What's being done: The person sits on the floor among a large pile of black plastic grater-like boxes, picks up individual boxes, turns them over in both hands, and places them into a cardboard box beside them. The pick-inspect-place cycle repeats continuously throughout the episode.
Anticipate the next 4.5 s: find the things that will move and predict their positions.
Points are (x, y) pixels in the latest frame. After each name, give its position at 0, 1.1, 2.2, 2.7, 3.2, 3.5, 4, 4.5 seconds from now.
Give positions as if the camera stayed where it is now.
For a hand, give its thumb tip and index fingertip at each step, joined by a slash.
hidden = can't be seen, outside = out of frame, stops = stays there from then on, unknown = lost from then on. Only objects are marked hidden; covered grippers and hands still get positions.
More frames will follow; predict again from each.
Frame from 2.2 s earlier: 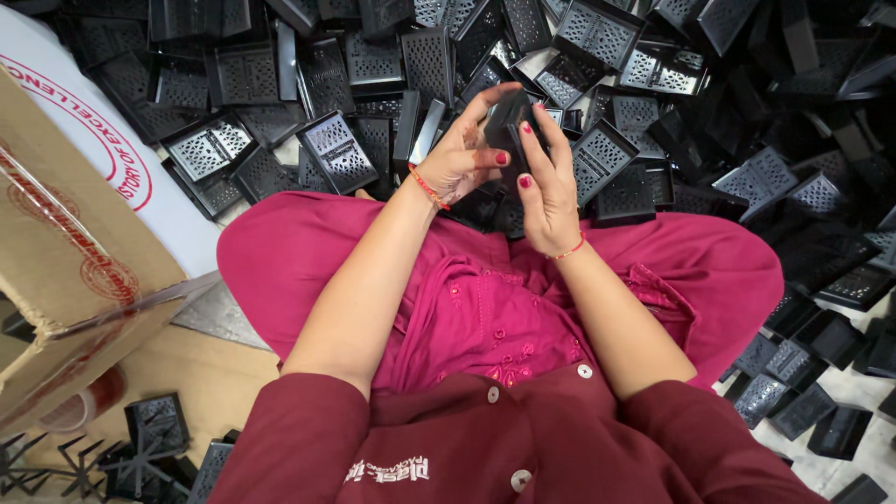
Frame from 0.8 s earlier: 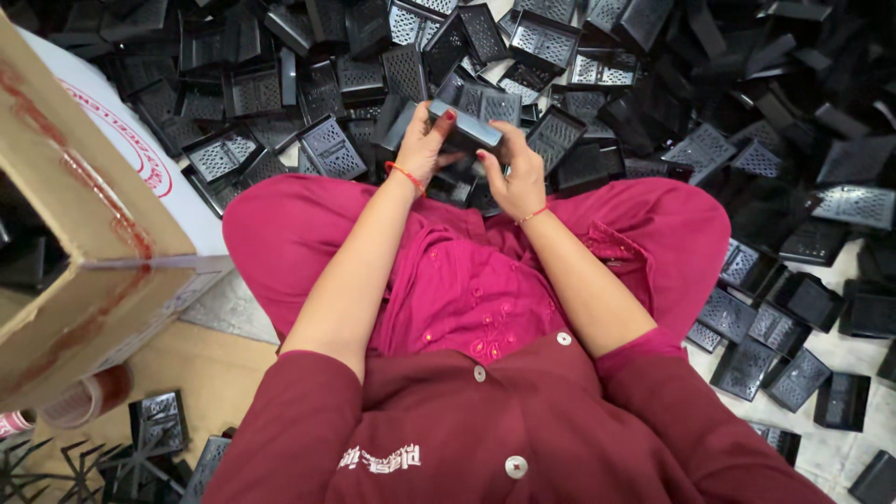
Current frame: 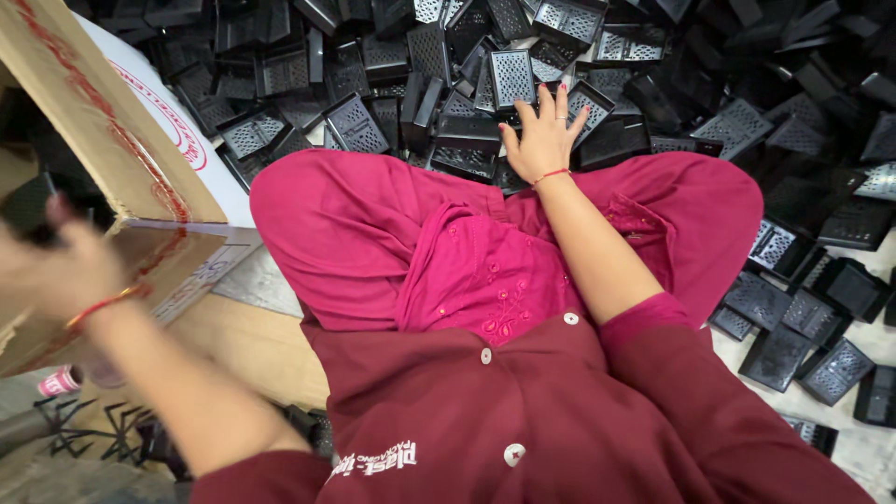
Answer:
black plastic grater box half: (466, 147) (493, 131) (492, 141) (488, 141) (480, 124) (475, 119) (447, 112) (31, 205)
black plastic grater box half: (512, 78) (524, 66) (499, 124) (493, 128) (484, 107) (481, 102) (449, 98) (39, 199)
black plastic grater box half: (588, 108) (588, 108) (588, 108) (588, 108) (588, 108) (588, 108) (588, 108) (553, 123)
right hand: (504, 127)/(518, 100) (537, 95)/(534, 53) (514, 153)/(505, 115) (497, 176)/(503, 108) (501, 156)/(512, 116) (512, 147)/(517, 111) (496, 155)/(510, 127) (536, 150)/(541, 144)

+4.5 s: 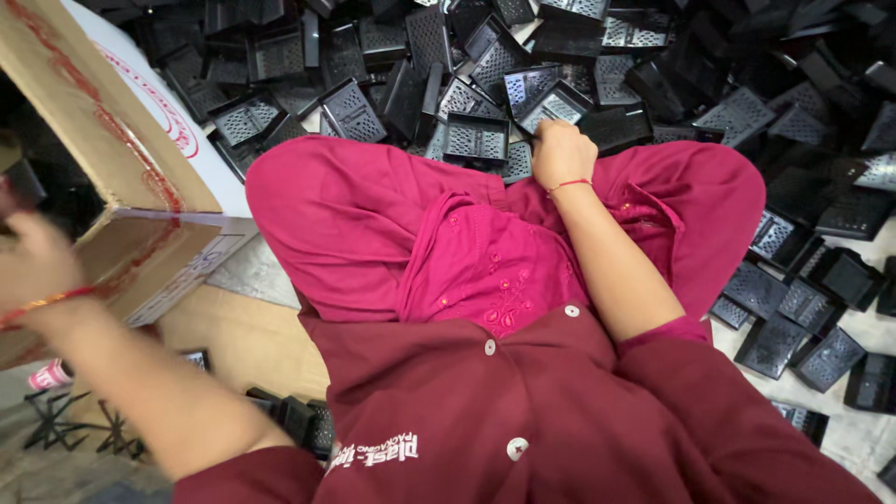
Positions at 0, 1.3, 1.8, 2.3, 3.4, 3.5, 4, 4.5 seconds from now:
black plastic grater box half: (554, 111) (465, 108) (468, 110) (480, 117) (498, 125) stops
black plastic grater box half: hidden hidden hidden (548, 66) (515, 120) (521, 118) (515, 133) (515, 128)
left hand: (32, 228)/(28, 218) (444, 71)/(471, 74) (444, 60)/(470, 77) (466, 60)/(481, 73) (508, 124)/(509, 87) (508, 128)/(511, 88) (511, 139)/(518, 99) (504, 128)/(514, 95)
right hand: (536, 139)/(541, 132) (514, 83)/(523, 38) (511, 78)/(531, 30) (526, 76)/(534, 59) (521, 136)/(527, 85) (521, 137)/(530, 80) (511, 150)/(514, 100) (505, 143)/(504, 101)

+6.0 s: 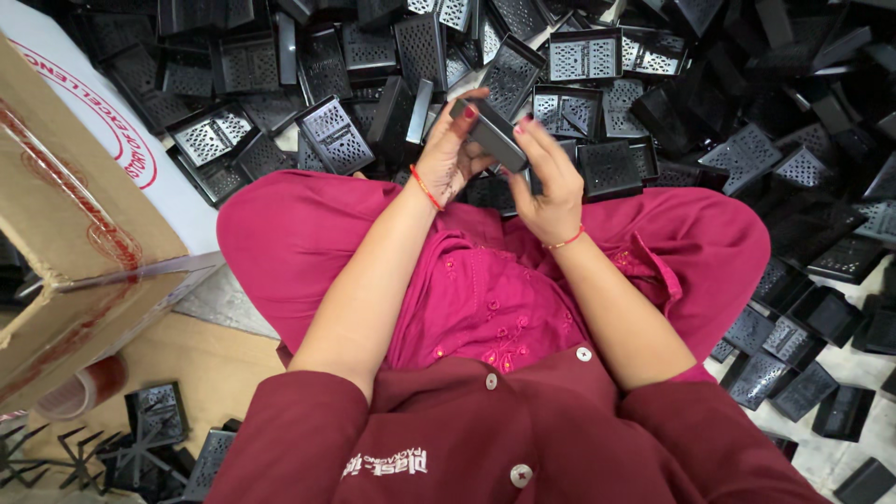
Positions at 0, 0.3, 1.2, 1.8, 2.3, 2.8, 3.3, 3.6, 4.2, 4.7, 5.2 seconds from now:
black plastic grater box half: hidden hidden (476, 117) (491, 117) (512, 139) (515, 150) (492, 124) (492, 147) (503, 135) (487, 130) (481, 165)
black plastic grater box half: hidden hidden hidden hidden hidden outside (558, 86) (555, 150) (571, 140) (563, 152) (500, 163)
right hand: (511, 168)/(524, 125) (511, 160)/(516, 127) (481, 157)/(490, 138) (504, 160)/(507, 150) outside outside (581, 104)/(589, 92) (582, 156)/(601, 118) (560, 133)/(542, 124) (542, 136)/(541, 127) (496, 176)/(509, 123)

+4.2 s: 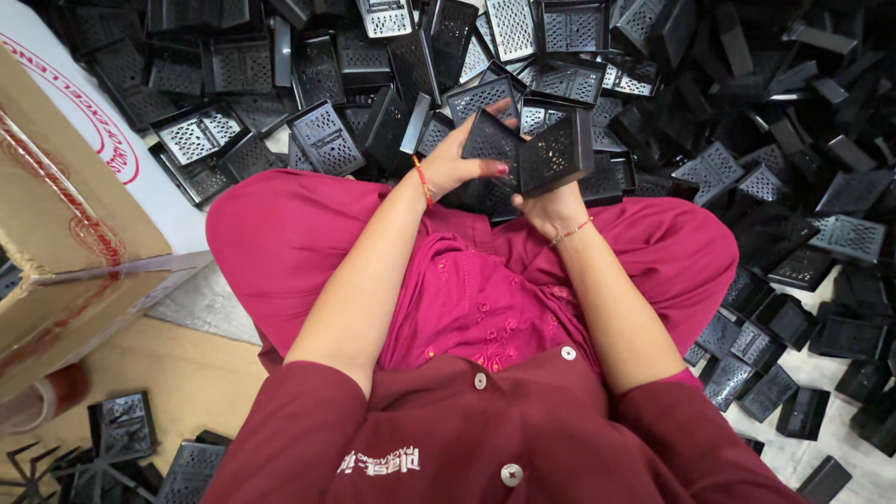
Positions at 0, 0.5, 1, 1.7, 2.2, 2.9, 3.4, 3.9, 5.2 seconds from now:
black plastic grater box half: (491, 147) (475, 141) (468, 176) (478, 150) (490, 155) (493, 161) (497, 165) (494, 169) outside
black plastic grater box half: (554, 154) (547, 165) (488, 173) (499, 163) (527, 149) (508, 159) (510, 162) (505, 166) outside
left hand: (500, 168)/(505, 108) (489, 125)/(489, 109) (474, 106)/(496, 107) (491, 140)/(486, 118) (486, 138)/(480, 110) (495, 167)/(506, 117) (495, 172)/(506, 114) (495, 165)/(503, 113) outside
right hand: (544, 147)/(527, 138) (527, 149)/(526, 141) (483, 186)/(496, 136) (509, 164)/(507, 138) (517, 159)/(533, 119) (509, 173)/(507, 132) (513, 176)/(509, 134) (487, 202)/(513, 123) (487, 182)/(494, 175)

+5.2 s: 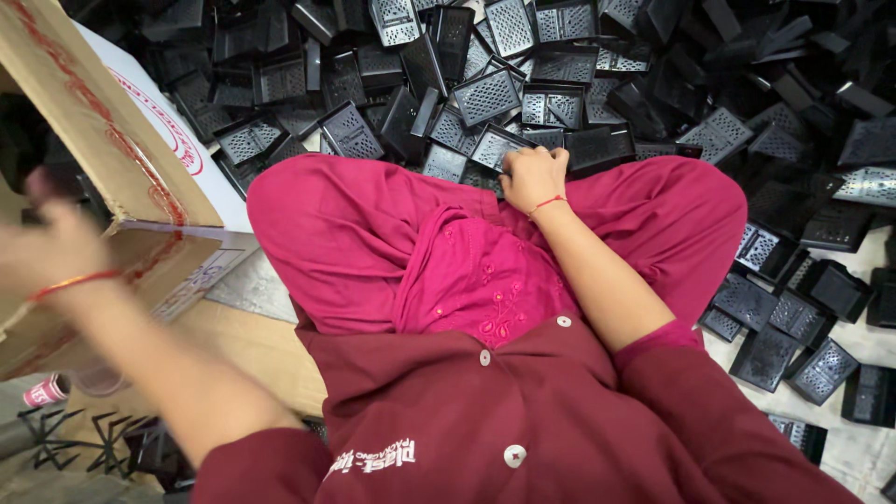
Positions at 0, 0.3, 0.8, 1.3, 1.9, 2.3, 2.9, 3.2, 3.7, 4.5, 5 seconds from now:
black plastic grater box half: (500, 148) (505, 136) (491, 136) (503, 151) (507, 138) (508, 159) (503, 148) (506, 148) (503, 143) (495, 164) (16, 222)
black plastic grater box half: (564, 20) (564, 20) (564, 20) (516, 31) (515, 120) (514, 140) (513, 135) (515, 138) (510, 131) (501, 160) (23, 218)
left hand: (92, 164)/(42, 150) (469, 108)/(440, 60) (463, 94)/(498, 101) (483, 111)/(516, 113) (504, 121)/(511, 104) (510, 149)/(521, 118) (508, 156)/(514, 116) (509, 157)/(513, 117) (490, 131)/(495, 100) (501, 143)/(466, 143) (24, 235)/(9, 239)
right hand: (501, 175)/(507, 169) (507, 150)/(509, 147) (532, 62)/(532, 60) (499, 56)/(517, 4) (538, 137)/(533, 104) (521, 166)/(523, 122) (523, 165)/(516, 129) (526, 163)/(517, 128) (498, 178)/(523, 115) (529, 131)/(515, 136) (496, 152)/(497, 144)

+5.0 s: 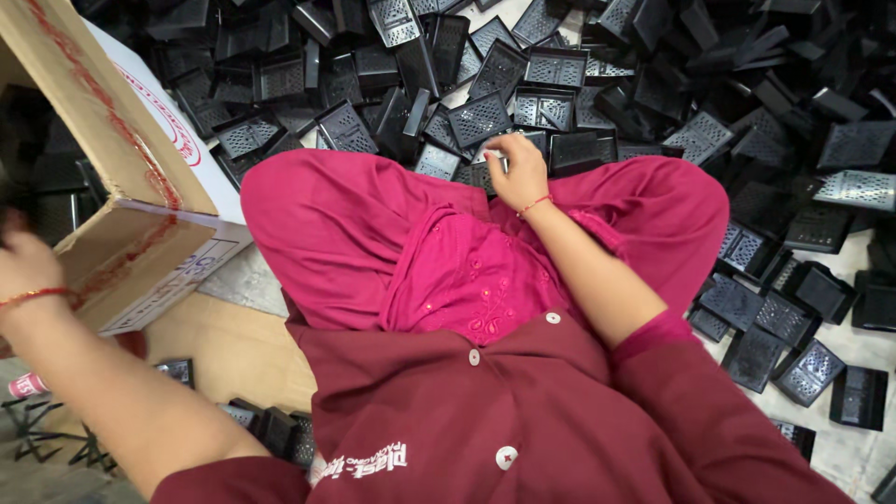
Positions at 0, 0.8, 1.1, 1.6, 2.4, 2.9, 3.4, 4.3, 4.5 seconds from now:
black plastic grater box half: (479, 119) (479, 119) (484, 129) (510, 131) (509, 148) (513, 145) (538, 150) (504, 150) (505, 146)
black plastic grater box half: (416, 112) (435, 127) (438, 107) (479, 130) (497, 158) (499, 159) (491, 157) (492, 153) (493, 150)
left hand: (21, 223)/(6, 227) (436, 155)/(436, 108) (445, 112)/(437, 67) (487, 132)/(469, 98) (503, 167)/(506, 123) (504, 172)/(511, 128) (479, 152)/(497, 123) (497, 175)/(501, 130) (495, 173)/(497, 127)
right hand: (489, 154)/(489, 147) (482, 148)/(498, 92) (479, 153)/(496, 111) (513, 124)/(513, 111) (506, 177)/(517, 133) (504, 177)/(521, 123) (553, 154)/(564, 122) (510, 172)/(504, 138) (515, 172)/(508, 138)

